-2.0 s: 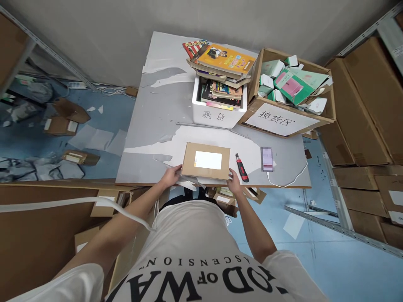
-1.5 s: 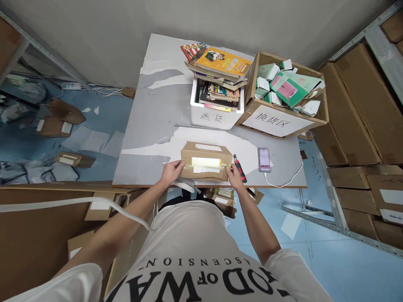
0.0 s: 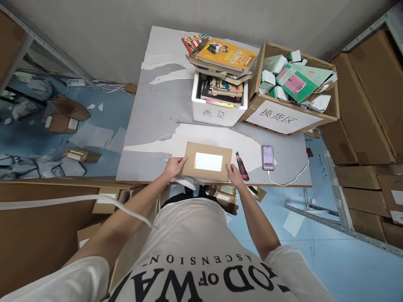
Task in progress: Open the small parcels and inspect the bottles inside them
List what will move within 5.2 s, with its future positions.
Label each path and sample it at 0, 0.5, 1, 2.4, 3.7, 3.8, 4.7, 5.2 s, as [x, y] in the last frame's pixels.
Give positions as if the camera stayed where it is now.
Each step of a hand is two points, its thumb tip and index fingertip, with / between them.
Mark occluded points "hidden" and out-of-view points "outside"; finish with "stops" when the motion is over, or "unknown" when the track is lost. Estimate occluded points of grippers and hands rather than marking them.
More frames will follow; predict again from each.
red and black utility knife: [242, 167] [242, 167] [242, 167] [201, 157] [251, 167] [244, 170] [244, 175] [245, 182]
left hand: [187, 158]/[185, 165] [185, 171]/[187, 166] [190, 167]/[187, 163] [198, 173]/[204, 168] [199, 173]/[204, 167] [199, 174]/[204, 168] [207, 175]/[210, 148] [207, 175]/[210, 147]
right hand: [227, 165]/[228, 171] [226, 177]/[225, 169] [229, 165]/[230, 170] [214, 162]/[197, 157] [255, 175]/[257, 164] [247, 177]/[249, 168] [243, 180]/[241, 168] [243, 188]/[241, 176]

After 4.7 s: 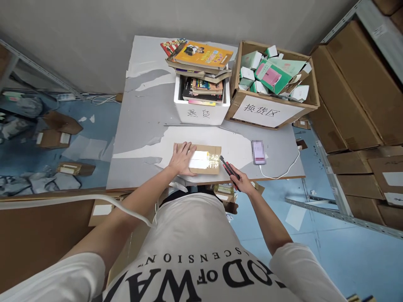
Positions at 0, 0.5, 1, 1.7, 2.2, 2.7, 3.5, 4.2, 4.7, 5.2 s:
small brown cardboard parcel: [199, 159] [199, 159] [199, 159] [197, 160] [197, 159] [199, 154] [200, 155] [194, 152] [191, 154] [191, 154]
red and black utility knife: [229, 170] [230, 176] [243, 170] [234, 162] [220, 166] [220, 166] [220, 166] [220, 166] [220, 166] [224, 157]
left hand: [196, 174]/[196, 147] [195, 174]/[196, 146] [196, 178]/[196, 147] [182, 150]/[181, 140] [178, 146]/[179, 144] [180, 164]/[179, 167] [190, 136]/[188, 128] [171, 148]/[170, 146] [172, 166]/[164, 159] [193, 173]/[191, 144]
right hand: [231, 175]/[230, 164] [231, 184]/[230, 172] [242, 177]/[246, 168] [234, 171]/[237, 162] [219, 172]/[220, 166] unknown

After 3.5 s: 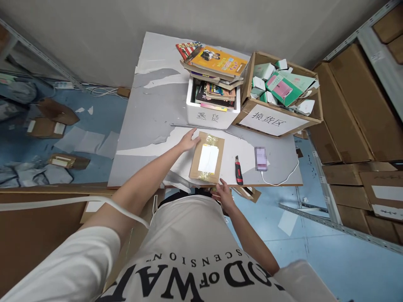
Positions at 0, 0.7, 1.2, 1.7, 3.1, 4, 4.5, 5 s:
small brown cardboard parcel: [208, 159] [203, 155] [200, 157] stops
left hand: [200, 139]/[197, 131] [181, 149]/[179, 148] [181, 168]/[172, 160] [201, 176]/[200, 148] [205, 174]/[200, 149] [200, 174]/[203, 166] stops
right hand: [218, 184]/[220, 177] [227, 162]/[226, 155] [227, 156]/[228, 151] [236, 169]/[238, 159] [237, 179]/[231, 167] [236, 174]/[239, 166] [209, 158]/[205, 148] [211, 138]/[215, 133]

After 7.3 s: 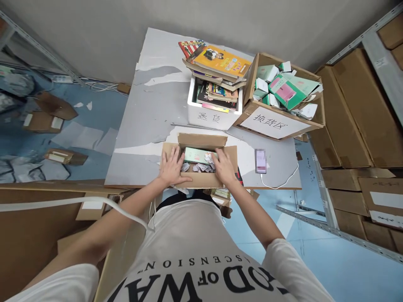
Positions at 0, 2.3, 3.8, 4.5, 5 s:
crumpled white packing paper: [200, 168] [198, 165] [201, 167] [135, 169] [143, 168]
left hand: [193, 176]/[186, 155] [190, 171]/[192, 170] [197, 175]/[200, 160] [134, 161]/[132, 158] [156, 166]/[146, 141]
right hand: [215, 164]/[212, 154] [203, 172]/[198, 175] [203, 168]/[206, 156] [129, 165]/[133, 149] [187, 162]/[182, 152]

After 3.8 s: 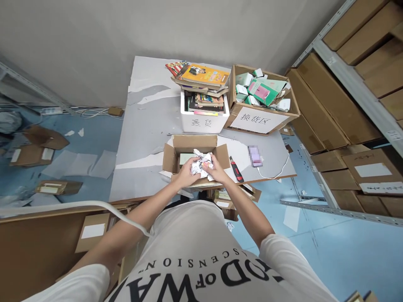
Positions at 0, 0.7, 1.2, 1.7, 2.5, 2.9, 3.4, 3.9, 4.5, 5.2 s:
small brown cardboard parcel: [195, 159] [195, 159] [195, 159] [194, 158] [194, 135] stops
crumpled white packing paper: [201, 164] [138, 180] [148, 177] stops
green and white product box: [188, 159] [188, 159] [191, 157] [195, 157] [207, 161] [204, 165] [202, 164] [203, 166] stops
left hand: [200, 172]/[200, 159] [138, 172]/[135, 170] [161, 171]/[149, 150] [183, 183]/[187, 176] [184, 155]/[188, 148] [191, 170]/[193, 154] [206, 175]/[201, 153] [203, 178]/[194, 154] [205, 180]/[204, 163] [200, 167]/[201, 162]
right hand: [203, 165]/[204, 155] [134, 176]/[135, 161] [188, 164]/[182, 157] [184, 163]/[179, 159] [209, 171]/[210, 158] [204, 174]/[205, 164] [206, 170]/[204, 164] [207, 152]/[207, 145] [209, 176]/[204, 166] [214, 171]/[209, 169]

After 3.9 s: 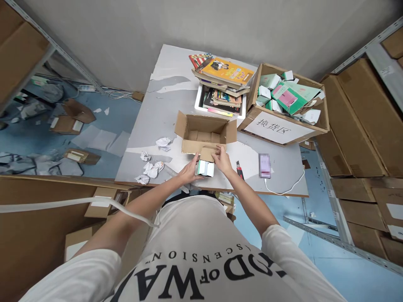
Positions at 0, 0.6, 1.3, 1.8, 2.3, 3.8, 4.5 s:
light blue bottle: hidden hidden [205, 168] [206, 167] [208, 168] [220, 163] [225, 156]
left hand: [204, 179]/[199, 153] [205, 182]/[208, 164] [203, 167]/[205, 163] [199, 177]/[203, 163] [204, 177]/[201, 160] [205, 174]/[218, 170] [216, 180]/[208, 166]
right hand: [213, 154]/[215, 146] [210, 179]/[207, 167] [216, 175]/[211, 171] [201, 173]/[209, 168] [207, 174]/[209, 158] [249, 151]/[243, 136] [242, 139]/[241, 130]

